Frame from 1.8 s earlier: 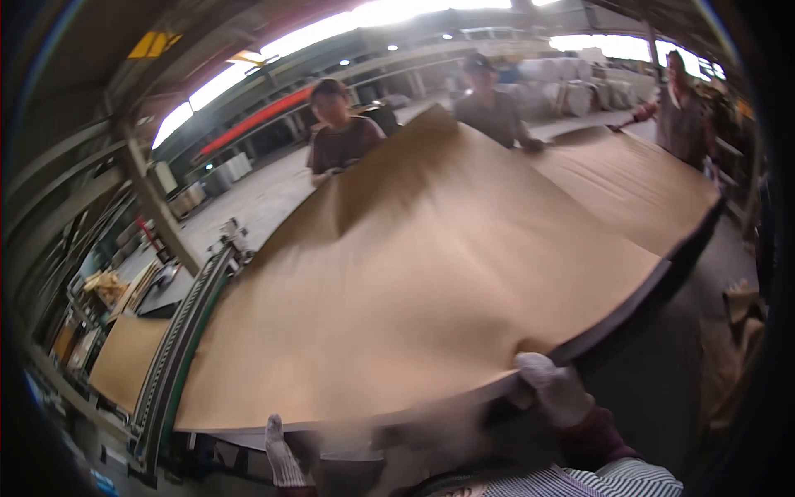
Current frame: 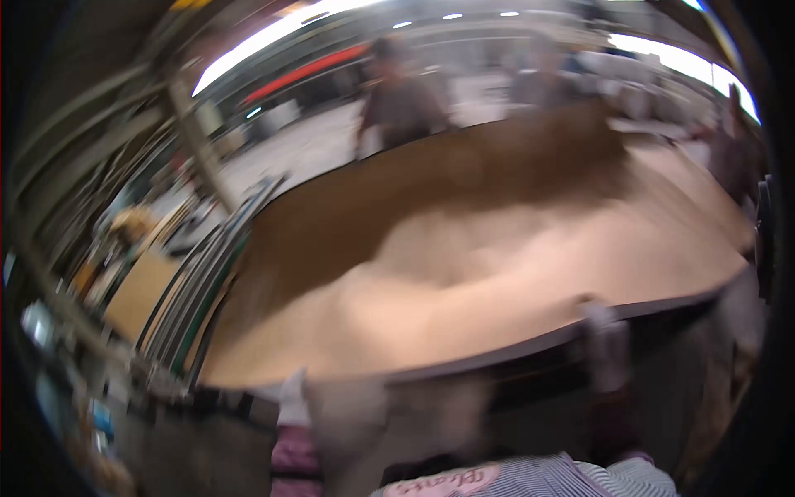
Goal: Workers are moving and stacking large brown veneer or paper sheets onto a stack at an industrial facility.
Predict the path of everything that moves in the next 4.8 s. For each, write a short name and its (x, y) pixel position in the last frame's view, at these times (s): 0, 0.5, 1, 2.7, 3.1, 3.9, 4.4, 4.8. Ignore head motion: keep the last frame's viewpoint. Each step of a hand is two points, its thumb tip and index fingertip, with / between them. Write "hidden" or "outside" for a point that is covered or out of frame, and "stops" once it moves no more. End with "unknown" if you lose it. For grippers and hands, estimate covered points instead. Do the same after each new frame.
large brown sheet with dark edge: (447, 261) (483, 250) (412, 284) (420, 241) (463, 247) stops
large brown sheet with dark edge: hidden (224, 306) (224, 306) (219, 242) (224, 220) (300, 276) (305, 282) (259, 246)
left hand: (298, 369)/(307, 369) (369, 335)/(363, 319) (428, 400)/(427, 375) (170, 338)/(176, 330) (171, 325)/(180, 324) (286, 349)/(302, 361) (291, 362)/(319, 369) (205, 331)/(212, 340)
right hand: (583, 331)/(583, 308) (720, 226)/(728, 209) (453, 372)/(435, 359) (406, 362)/(412, 342) (403, 362)/(407, 345) (491, 318)/(484, 315) (374, 341)/(375, 316) (287, 148)/(298, 184)

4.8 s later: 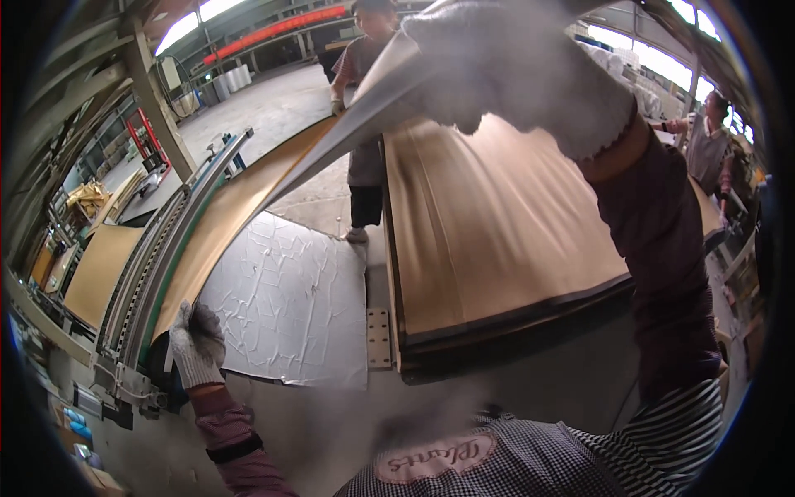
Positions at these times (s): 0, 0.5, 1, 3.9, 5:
large brown sheet with dark edge: (286, 168) (350, 120) (480, 137) (466, 233) (565, 205)
large brown sheet with dark edge: hidden hidden hidden (208, 293) (243, 294)
left hand: (183, 299)/(193, 308) (193, 287)/(206, 295) (229, 294)/(243, 294) (305, 326)/(299, 317) (232, 365)/(237, 363)
right hand: (419, 23)/(405, 71) outside (684, 115)/(681, 136) (479, 362)/(461, 345) (360, 355)/(377, 353)

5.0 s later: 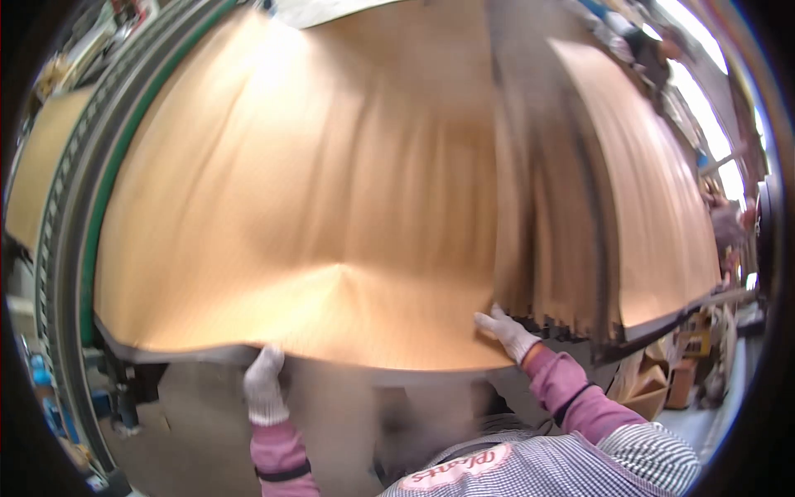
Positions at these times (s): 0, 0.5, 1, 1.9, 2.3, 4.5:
large brown sheet with dark edge: (311, 211) (603, 269) (687, 177) (700, 215) (683, 197) (701, 206)
left hand: (265, 348)/(270, 338) outside/(496, 469) (703, 388)/(700, 369) (620, 345)/(620, 354) (607, 370)/(593, 346) (756, 274)/(751, 245)

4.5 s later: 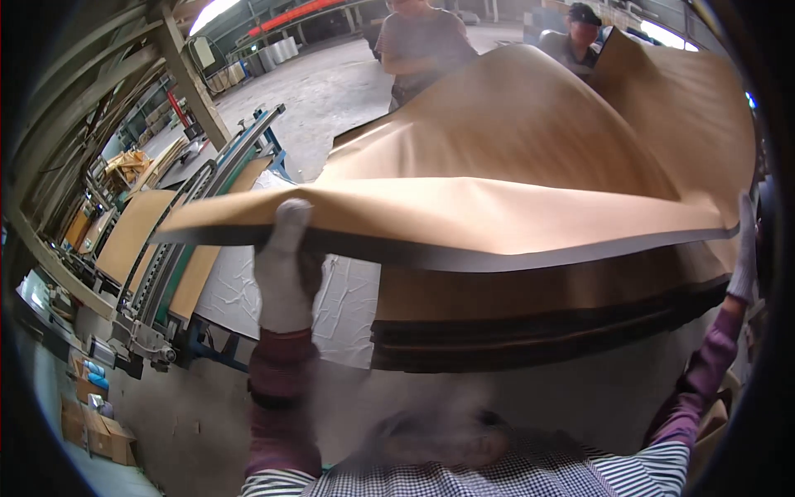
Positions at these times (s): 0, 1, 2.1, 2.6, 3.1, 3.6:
large brown sheet with dark edge: (509, 174) (458, 220) (532, 214) stops
large brown sheet with dark edge: (201, 267) (201, 267) (213, 267) (208, 251) (239, 238) (350, 217)
left hand: (289, 216)/(292, 201) (351, 355)/(351, 335) (236, 347)/(244, 348) (170, 335)/(186, 330) (169, 292)/(180, 277) (382, 336)/(392, 337)

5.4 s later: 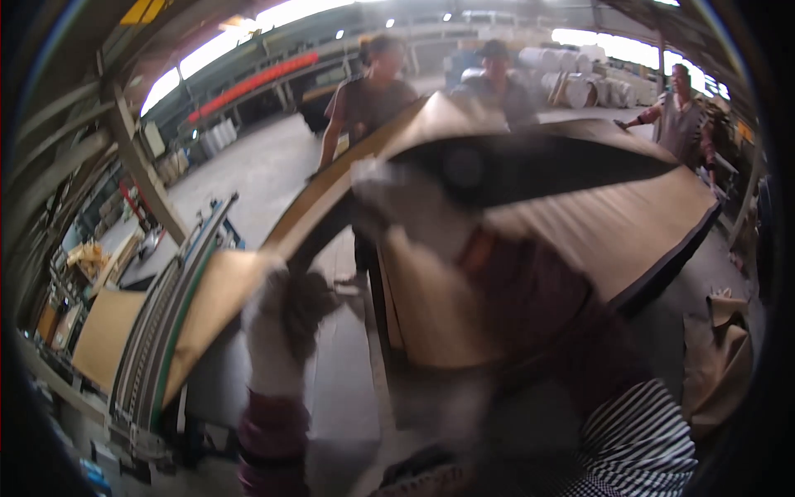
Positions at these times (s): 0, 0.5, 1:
large brown sheet with dark edge: (360, 174) (407, 216) (446, 220)
left hand: (282, 275)/(306, 272) (413, 384)/(395, 362) (302, 400)/(306, 386)
right hand: (364, 199)/(356, 191) (565, 187)/(555, 163) (529, 289)/(508, 303)

